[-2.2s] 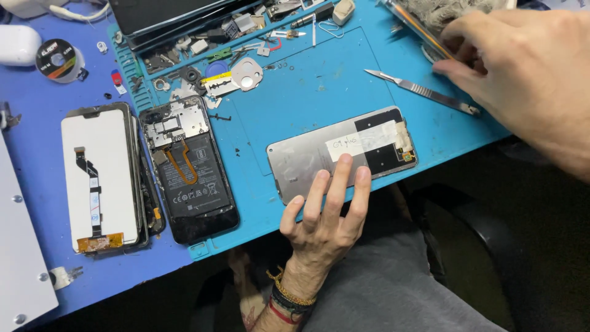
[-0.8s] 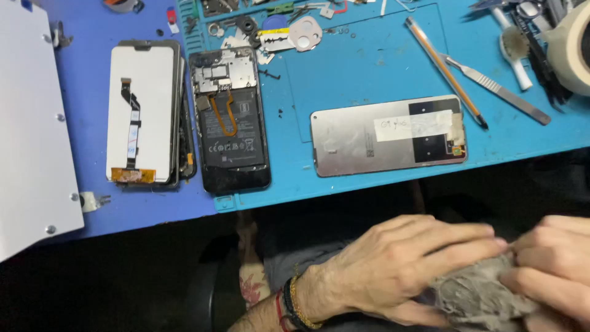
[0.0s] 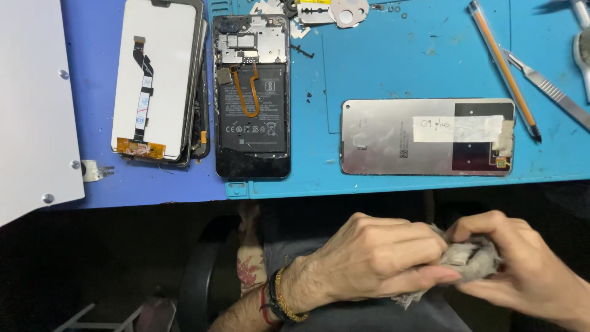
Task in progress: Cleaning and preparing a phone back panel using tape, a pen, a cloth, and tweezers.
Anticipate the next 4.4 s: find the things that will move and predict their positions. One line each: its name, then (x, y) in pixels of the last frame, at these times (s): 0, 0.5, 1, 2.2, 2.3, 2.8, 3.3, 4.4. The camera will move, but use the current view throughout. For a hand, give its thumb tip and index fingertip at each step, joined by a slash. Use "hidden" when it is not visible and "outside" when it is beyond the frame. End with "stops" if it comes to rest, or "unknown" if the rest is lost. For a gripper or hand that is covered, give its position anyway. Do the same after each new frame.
frayed grey cloth: (458, 261) (445, 257) (421, 271) (401, 276) (427, 273) (452, 253) (442, 298) (541, 272)
left hand: (452, 271)/(417, 261) (428, 286)/(421, 233) (424, 293)/(417, 270) (397, 295)/(397, 252) (395, 310)/(383, 217) (399, 284)/(391, 256) outside/(441, 308) (482, 251)/(488, 240)
right hand: (450, 280)/(459, 239) (448, 281)/(457, 257) (429, 278)/(436, 266) (406, 282)/(425, 271) (431, 267)/(463, 277) (508, 226)/(576, 214) (419, 307)/(436, 263) outside/(570, 297)

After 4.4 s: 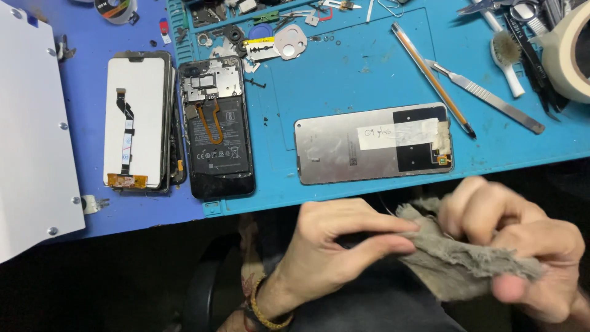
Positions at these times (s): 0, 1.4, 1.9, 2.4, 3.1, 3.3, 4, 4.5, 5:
orange ballpoint pen: (433, 80) hidden (499, 30) stops
frayed grey cloth: (461, 258) hidden outside (447, 113) (401, 124) (442, 120) (390, 130) (399, 130) (383, 136)
left hand: (410, 244)/(413, 233) (389, 194)/(386, 178) (403, 184)/(392, 110) (418, 174)/(425, 146) (407, 164)/(412, 160) (415, 158)/(412, 162) (405, 170)/(417, 163) (400, 170)/(412, 163) (394, 175)/(408, 172)

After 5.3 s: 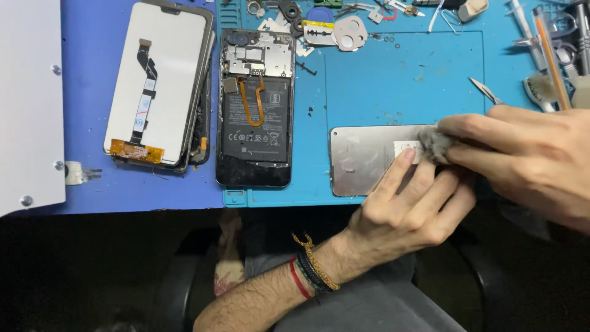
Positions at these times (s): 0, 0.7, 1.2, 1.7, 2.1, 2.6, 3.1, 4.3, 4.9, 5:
frayed grey cloth: (437, 144) (414, 140) (504, 136) (441, 145) (443, 140) (441, 141) (416, 142) (434, 140) (412, 141) (426, 143)
left hand: (459, 185)/(465, 181) (461, 186)/(467, 181) (467, 182)/(475, 164) (453, 179)/(460, 179) (457, 180)/(465, 173) (455, 178)/(462, 176) (455, 184)/(464, 175) (458, 183)/(464, 181) stops
right hand: (471, 154)/(449, 150) (453, 155)/(434, 144) (491, 128)/(522, 149) (474, 155)/(453, 145) (477, 134)/(448, 140) (478, 140)/(449, 147) (453, 153)/(432, 143) (464, 152)/(438, 143) (451, 156)/(433, 145) (462, 153)/(443, 147)

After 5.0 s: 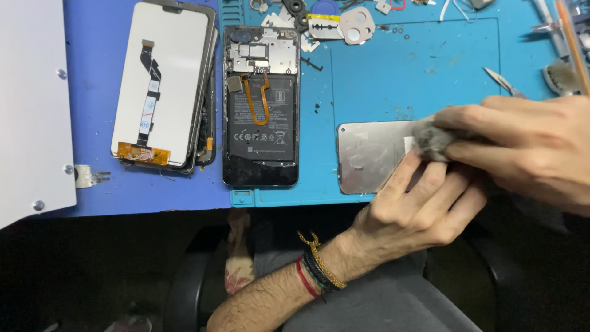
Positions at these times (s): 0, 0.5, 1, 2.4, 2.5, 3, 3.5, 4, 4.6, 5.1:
frayed grey cloth: (432, 139) (421, 136) (416, 135) (378, 136) (406, 137) (387, 140) (377, 135) (461, 122) (438, 119) (403, 113)
silver phone display panel with tape label: (412, 156) (412, 156) (412, 156) (412, 156) (412, 156) (412, 156) (412, 156) (438, 151) stops
left hand: (467, 180)/(474, 178) (471, 185)/(479, 174) (471, 185)/(476, 175) (464, 180)/(463, 184) (464, 180)/(466, 176) (461, 182)/(467, 179) (463, 186)/(469, 176) (493, 186)/(501, 177) (421, 190)/(432, 171) (421, 183)/(429, 172)
right hand: (470, 149)/(449, 143) (464, 157)/(434, 136) (460, 149)/(429, 134) (419, 139)/(402, 136) (434, 135)/(422, 142) (433, 151)/(411, 138) (418, 141)/(399, 131) (458, 124)/(448, 107) (430, 124)/(441, 109) (420, 126)/(413, 100)

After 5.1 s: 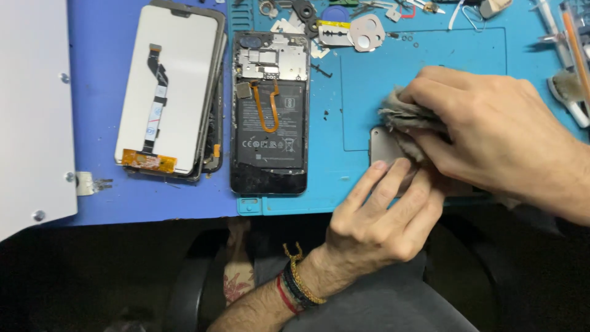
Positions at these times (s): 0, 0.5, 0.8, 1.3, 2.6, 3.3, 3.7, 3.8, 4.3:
frayed grey cloth: (410, 120) (421, 127) (407, 126) (437, 127) (420, 124) (512, 293) (483, 253) (459, 238) (518, 248)
left hand: (433, 193)/(440, 180) (430, 194)/(437, 184) (429, 197)/(439, 181) (432, 192)/(439, 183) (437, 195)/(444, 185) (517, 323)/(498, 279) (466, 232)/(422, 240) (450, 226)/(403, 248) (464, 217)/(433, 200)
right hand: (427, 132)/(420, 106) (432, 133)/(428, 117) (422, 133)/(422, 119) (436, 135)/(432, 120) (431, 136)/(430, 119) (559, 316)/(505, 296) (480, 251)/(460, 226) (495, 253)/(471, 234) (580, 290)/(513, 251)

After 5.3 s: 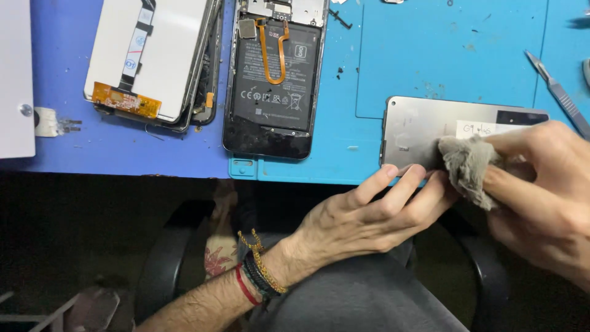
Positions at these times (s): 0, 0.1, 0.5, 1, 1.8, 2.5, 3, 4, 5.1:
frayed grey cloth: (470, 166) (464, 176) (452, 167) (461, 175) (448, 171) (451, 151) (451, 180) (437, 166) (422, 170)
left hand: (427, 213)/(453, 186) (423, 211)/(452, 188) (426, 210)/(457, 186) (429, 207)/(456, 187) (422, 205)/(445, 185) (429, 198)/(457, 184) (429, 210)/(456, 188) (433, 211)/(458, 191) (422, 214)/(447, 196)
right hand: (487, 170)/(453, 155) (487, 179)/(458, 168) (486, 166)/(462, 170) (483, 171)/(464, 181) (477, 179)/(462, 185) (488, 167)/(476, 184) (482, 190)/(473, 204) (474, 177)/(474, 194) (465, 173)/(452, 182)

